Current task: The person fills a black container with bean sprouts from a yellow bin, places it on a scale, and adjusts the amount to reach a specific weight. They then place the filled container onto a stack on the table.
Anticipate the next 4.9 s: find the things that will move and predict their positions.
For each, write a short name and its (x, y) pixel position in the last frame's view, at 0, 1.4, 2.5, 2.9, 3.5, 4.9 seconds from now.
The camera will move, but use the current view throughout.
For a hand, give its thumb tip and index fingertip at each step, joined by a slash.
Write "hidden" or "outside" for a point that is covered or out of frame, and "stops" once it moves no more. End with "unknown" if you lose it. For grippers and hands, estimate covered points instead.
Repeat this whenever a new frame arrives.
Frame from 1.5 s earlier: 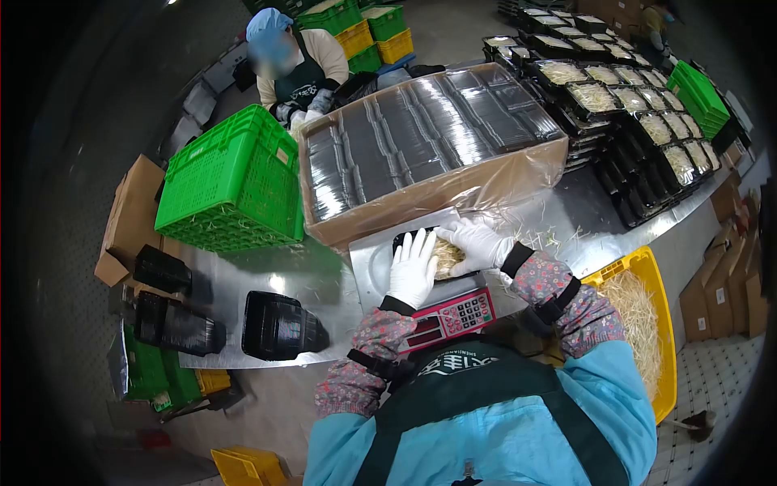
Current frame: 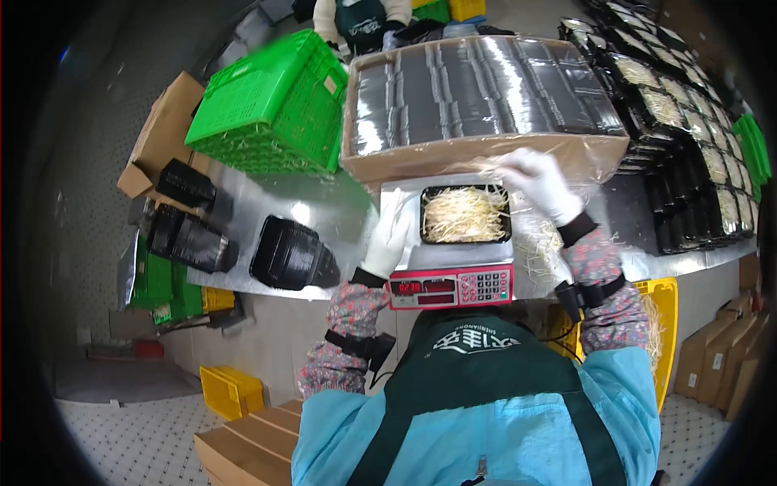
clear plastic lid: hidden hidden hidden (533, 88) (499, 142) (468, 223)
left hand: (405, 217)/(400, 194) (463, 217)/(460, 185) (464, 236)/(456, 195) (480, 224)/(474, 191) (407, 190)/(388, 161) (432, 243)/(432, 238)
right hand: (498, 176)/(495, 165) (502, 188)/(499, 167) (542, 127)/(539, 118) (543, 128)/(543, 123) (549, 136)/(547, 130) (503, 238)/(516, 233)

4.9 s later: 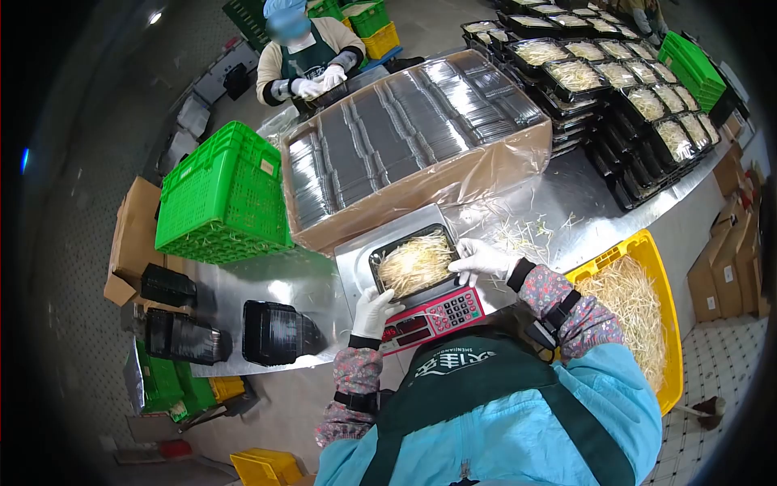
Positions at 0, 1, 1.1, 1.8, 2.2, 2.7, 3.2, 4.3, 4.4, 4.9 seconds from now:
black plastic container: (414, 265) (478, 261) (494, 246) (576, 169) stops
black plastic container: hidden hidden hidden hidden (262, 331) (240, 324) (539, 227) (520, 227) stops
clear plastic lid: (414, 262) (478, 260) (494, 245) (576, 167) stops
bunch of bean sprouts: (414, 264) (477, 261) (493, 245) (576, 167) stops
clump of bean sprouts: hidden hidden hidden hidden hidden hidden hidden (645, 303) (647, 305) (640, 321)
left hand: (388, 290)/(387, 286) (420, 258)/(418, 248) (416, 250)/(409, 236) (465, 268)/(470, 251) (285, 329)/(262, 329) (257, 322)/(251, 332) (528, 250)/(537, 245) (627, 311)/(646, 279) (633, 311)/(655, 280) (624, 325)/(644, 304)
right hand: (449, 266)/(461, 256) (488, 240)/(488, 234) (511, 226)/(513, 222) (593, 196)/(597, 197) (523, 210)/(523, 210) (515, 221)/(521, 213) (551, 332)/(553, 318) (638, 320)/(650, 322) (637, 318)/(651, 319) (631, 341)/(647, 331)

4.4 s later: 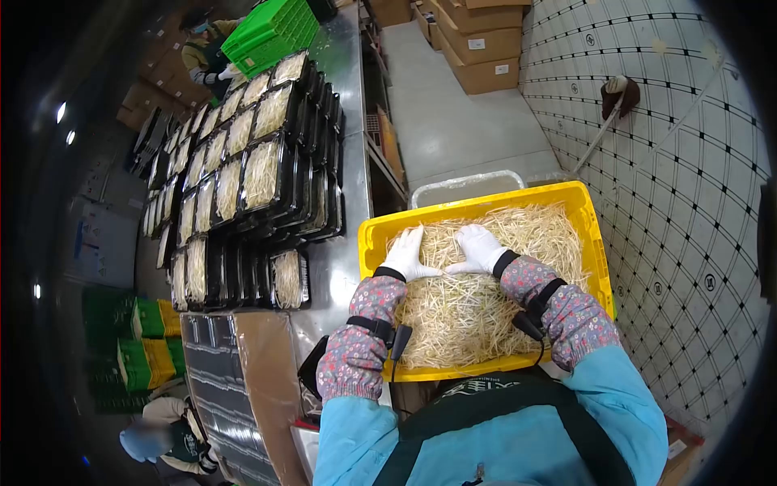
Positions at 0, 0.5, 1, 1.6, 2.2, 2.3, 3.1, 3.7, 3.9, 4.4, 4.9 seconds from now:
bunch of bean sprouts: hidden hidden hidden (482, 341) (482, 341) (483, 339) (497, 302) (484, 309) (486, 313) (479, 286) (451, 323)
clump of bean sprouts: (441, 249) (450, 278) (452, 261) hidden hidden hidden hidden hidden hidden hidden hidden
left hand: (439, 274)/(419, 225) (444, 304)/(433, 263) (442, 286)/(437, 245) (461, 372)/(473, 346) (470, 363)/(452, 317) (468, 359)/(450, 312) (451, 372)/(464, 335) (462, 322)/(452, 282) (464, 329)/(457, 306) (454, 333)/(470, 304) (437, 321)/(425, 301)
right hand: (449, 272)/(462, 239) (465, 302)/(466, 268) (475, 279)/(471, 245) (517, 367)/(508, 331) (508, 352)/(490, 307) (514, 342)/(493, 305) (515, 295)/(507, 274) (500, 320)/(492, 276) (507, 314)/(495, 284) (495, 300)/(492, 258) (461, 343)/(461, 273)

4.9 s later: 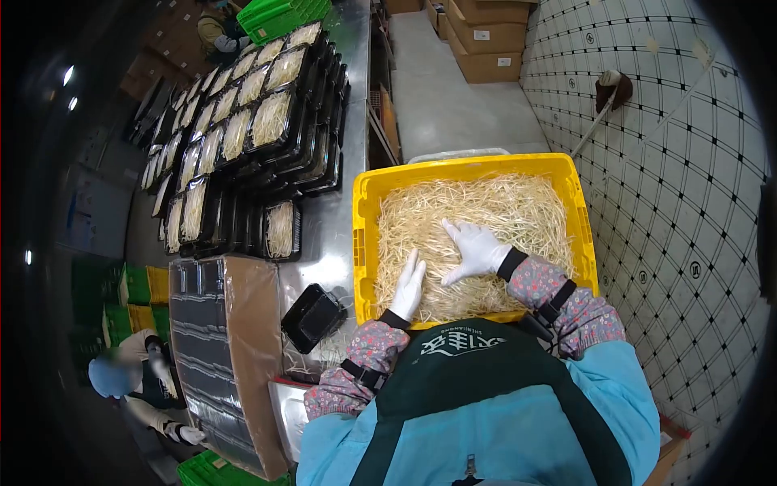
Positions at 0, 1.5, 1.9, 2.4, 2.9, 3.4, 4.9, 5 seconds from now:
black plastic container: (313, 318) (313, 318) (295, 391) (292, 420) (287, 424) stops
bunch of bean sprouts: (438, 261) (374, 277) (280, 418) (284, 430) stops
left hand: (424, 266)/(414, 249) (285, 335)/(253, 337) (288, 415)/(271, 408) (289, 432)/(269, 430) (288, 432)/(274, 428) (282, 444)/(269, 437) (288, 433)/(273, 427) (289, 433)/(273, 426)
right hand: (447, 286)/(450, 220) (412, 277)/(377, 242) (292, 410)/(262, 406) (307, 442)/(281, 433) (290, 399)/(283, 398) (267, 379)/(262, 370) (327, 346)/(315, 336) (319, 342)/(315, 333)

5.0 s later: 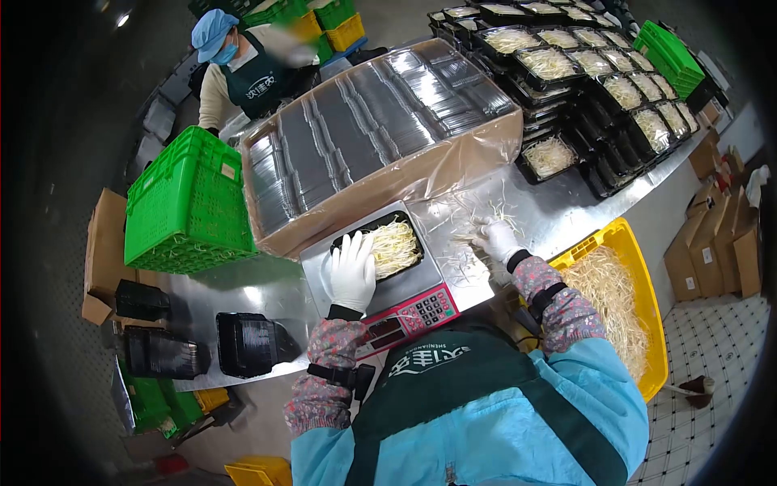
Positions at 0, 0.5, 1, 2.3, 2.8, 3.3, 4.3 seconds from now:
clear plastic lid: hidden hidden hidden hidden hidden (425, 110) (373, 248)
left hand: (371, 259)/(368, 236) (343, 261)/(317, 237) (364, 263)/(357, 242) (388, 261)/(377, 226) (373, 256)/(350, 223) (359, 266)/(355, 249) (332, 246)/(325, 238)
right hand: (474, 242)/(479, 233) (372, 249)/(372, 239) (423, 216)/(425, 210) (367, 253)/(376, 221) (434, 136)/(432, 127) (448, 127)/(443, 122) (398, 214)/(396, 206)

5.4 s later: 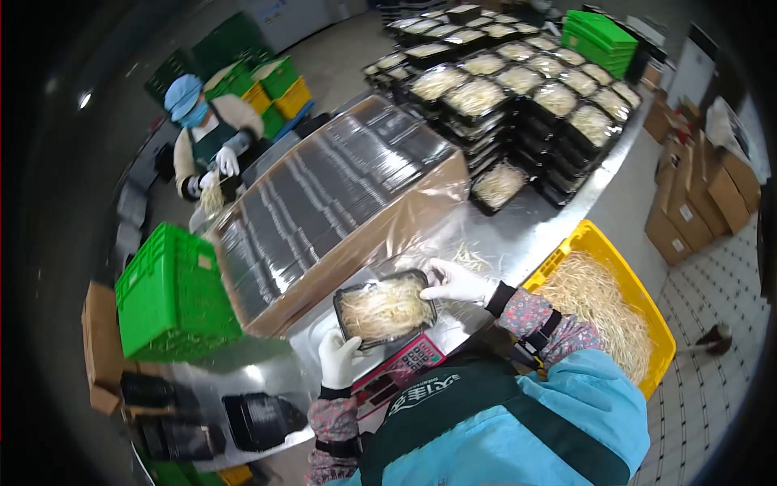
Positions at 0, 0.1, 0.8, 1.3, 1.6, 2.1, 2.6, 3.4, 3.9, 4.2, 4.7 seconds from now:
black plastic container: (385, 309) (419, 310) (503, 172) stops
black plastic container: hidden hidden (252, 418) (241, 420) (245, 313) (458, 262) (448, 258) stops
clear plastic lid: (385, 307) (419, 309) (503, 170) stops
bunch of bean sprouts: (385, 309) (418, 311) (503, 171) stops
clump of bean sprouts: hidden hidden hidden hidden hidden hidden hidden (597, 303) (586, 326) (583, 327) (649, 338)
left hand: (356, 339)/(352, 336) (378, 329)/(371, 321) (279, 370)/(261, 365) (250, 429)/(247, 431) (273, 341)/(266, 337) (462, 291)/(470, 270) (549, 353)/(583, 325) (580, 309)/(586, 277) (561, 335)/(587, 305) (565, 330)/(581, 304) (626, 331)/(644, 315)
right hand: (423, 294)/(424, 282) (435, 295)/(424, 277) (509, 179)/(512, 188) (467, 229)/(464, 227) (466, 268)/(462, 264) (571, 375)/(585, 362) (561, 372)/(589, 330) (603, 323)/(618, 313) (582, 350)/(598, 338) (583, 352)/(599, 332) (644, 359)/(662, 340)

